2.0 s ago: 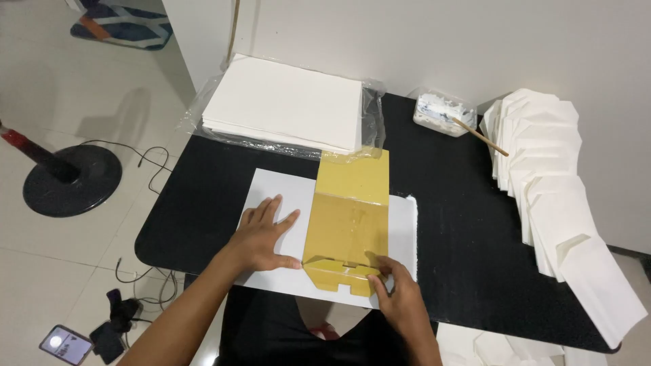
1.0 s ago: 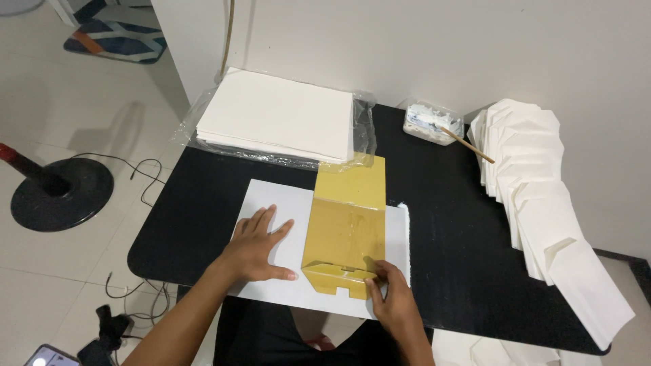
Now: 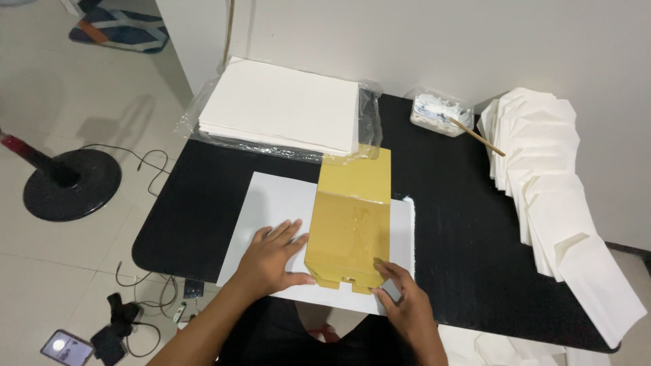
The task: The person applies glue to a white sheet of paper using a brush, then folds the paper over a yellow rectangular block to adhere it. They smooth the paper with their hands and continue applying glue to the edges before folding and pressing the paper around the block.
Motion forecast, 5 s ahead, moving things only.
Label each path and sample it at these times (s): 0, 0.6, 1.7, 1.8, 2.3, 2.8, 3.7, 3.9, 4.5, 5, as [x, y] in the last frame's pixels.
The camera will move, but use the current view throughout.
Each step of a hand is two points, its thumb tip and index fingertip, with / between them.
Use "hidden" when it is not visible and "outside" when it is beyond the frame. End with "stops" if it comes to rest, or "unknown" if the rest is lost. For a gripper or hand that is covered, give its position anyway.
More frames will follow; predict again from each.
white sheet of paper: [301, 238] [301, 238] [348, 237] [341, 243] [352, 245] stops
yellow cardboard template: [350, 220] [351, 215] [377, 206] [366, 209] [359, 177] stops
wooden glue brush: [476, 135] [476, 135] [476, 135] [476, 135] [476, 135] [476, 135] [476, 135] [477, 125] [495, 113] [499, 210]
left hand: [313, 282]/[306, 236] [312, 261]/[314, 238] [291, 322]/[319, 313] [283, 223]/[295, 199] [352, 246]/[340, 211] [350, 250]/[345, 212] [335, 308]/[351, 219] [339, 275]/[347, 229] [352, 259]/[366, 218] [370, 254]/[371, 215]
right hand: [373, 291]/[384, 264] [373, 276]/[378, 267] [372, 287]/[377, 262] [378, 291]/[376, 263] [388, 286]/[388, 256] [375, 286]/[395, 252] [480, 167]/[505, 160] [488, 133]/[486, 130] [519, 117]/[512, 119] [547, 212]/[529, 213]

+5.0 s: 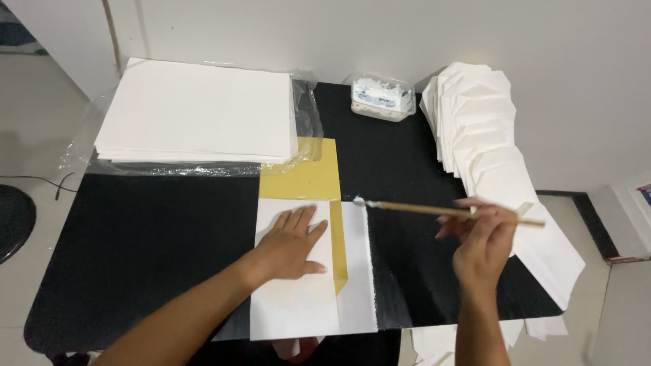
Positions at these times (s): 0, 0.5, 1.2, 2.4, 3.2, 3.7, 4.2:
wooden glue brush: [450, 211] [419, 249] [433, 239] [486, 214] [427, 90] [461, 101] [461, 253]
right hand: [497, 210]/[479, 210] [435, 256]/[424, 246] [431, 231]/[428, 231] [496, 210]/[482, 200] [428, 90]/[425, 93] [475, 96]/[470, 101] [465, 251]/[452, 253]

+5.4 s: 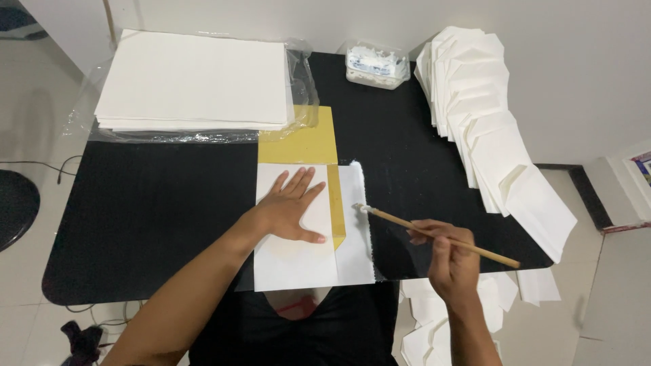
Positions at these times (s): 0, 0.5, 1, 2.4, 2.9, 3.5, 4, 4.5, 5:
wooden glue brush: [439, 236] [466, 259] [438, 270] [464, 282] [432, 239] [454, 284] [450, 283] [476, 289] [457, 292]
right hand: [440, 238]/[433, 234] [448, 259]/[445, 249] [421, 264]/[422, 268] [453, 278]/[444, 282] [424, 238]/[418, 238] [446, 279]/[443, 278] [437, 277]/[432, 276] [461, 285]/[453, 285] [443, 283]/[435, 290]

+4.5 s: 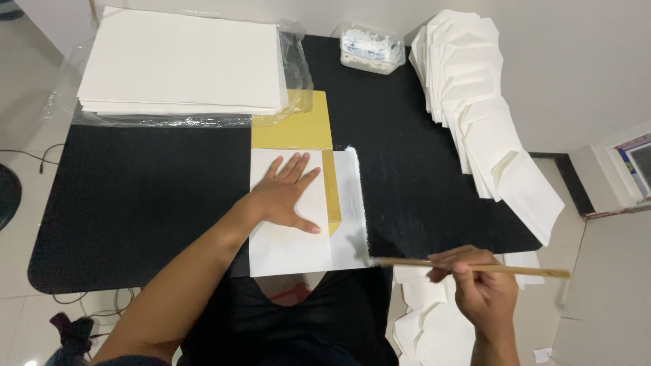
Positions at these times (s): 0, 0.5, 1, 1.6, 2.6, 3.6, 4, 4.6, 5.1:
wooden glue brush: [470, 267] [451, 270] [445, 208] [419, 123] [408, 68] stops
right hand: [455, 264]/[447, 265] [438, 263]/[429, 269] [425, 197]/[429, 212] [409, 113]/[404, 130] [394, 100]/[438, 91] [345, 269]/[344, 268] [340, 284]/[349, 271] [353, 258]/[346, 271] [347, 256]/[343, 275]

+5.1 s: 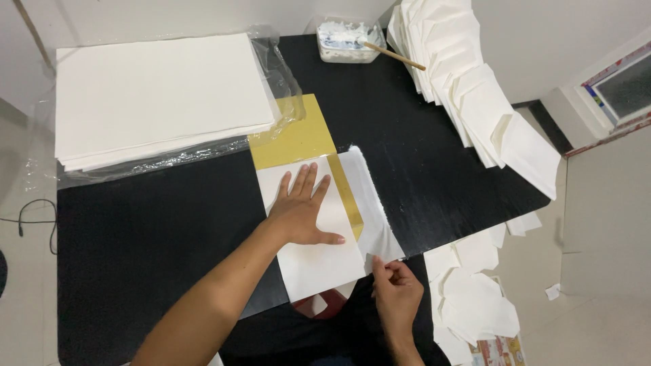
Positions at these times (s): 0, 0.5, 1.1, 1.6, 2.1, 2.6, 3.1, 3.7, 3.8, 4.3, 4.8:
left hand: [346, 242]/[330, 176] [344, 242]/[329, 176] [344, 242]/[328, 175] [345, 243]/[326, 179] [346, 243]/[327, 179] [337, 227]/[325, 175] [342, 167]/[346, 152] [346, 162]/[346, 163] [343, 162]/[346, 162] [342, 161]/[345, 160] [336, 160]/[339, 158]
right hand: [378, 258]/[379, 277] [370, 253]/[409, 240] [382, 232]/[410, 218] [364, 222]/[400, 187] [366, 221]/[391, 182] [360, 202]/[369, 181] [364, 218]/[371, 188] [383, 259]/[407, 210] [383, 261]/[413, 217] [378, 265]/[379, 262] [385, 267]/[386, 271]

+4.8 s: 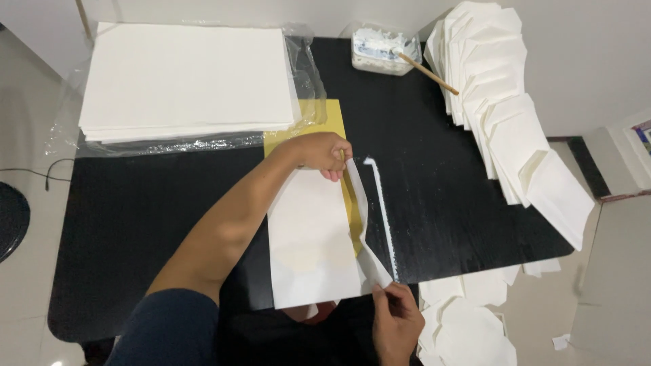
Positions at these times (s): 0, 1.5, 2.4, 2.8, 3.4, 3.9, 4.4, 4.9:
left hand: [347, 170]/[350, 168] [329, 253]/[323, 195] [333, 266]/[344, 193] [328, 258]/[343, 190] [326, 258]/[342, 189] [342, 242]/[343, 192] [354, 232]/[340, 196] [351, 246]/[339, 197]
right hand: [379, 287]/[378, 292] [418, 219]/[380, 210] [389, 215]/[353, 204] [351, 285]/[370, 245] [342, 307]/[345, 280] [349, 318]/[348, 292] [343, 286]/[348, 240] [345, 297]/[364, 223]

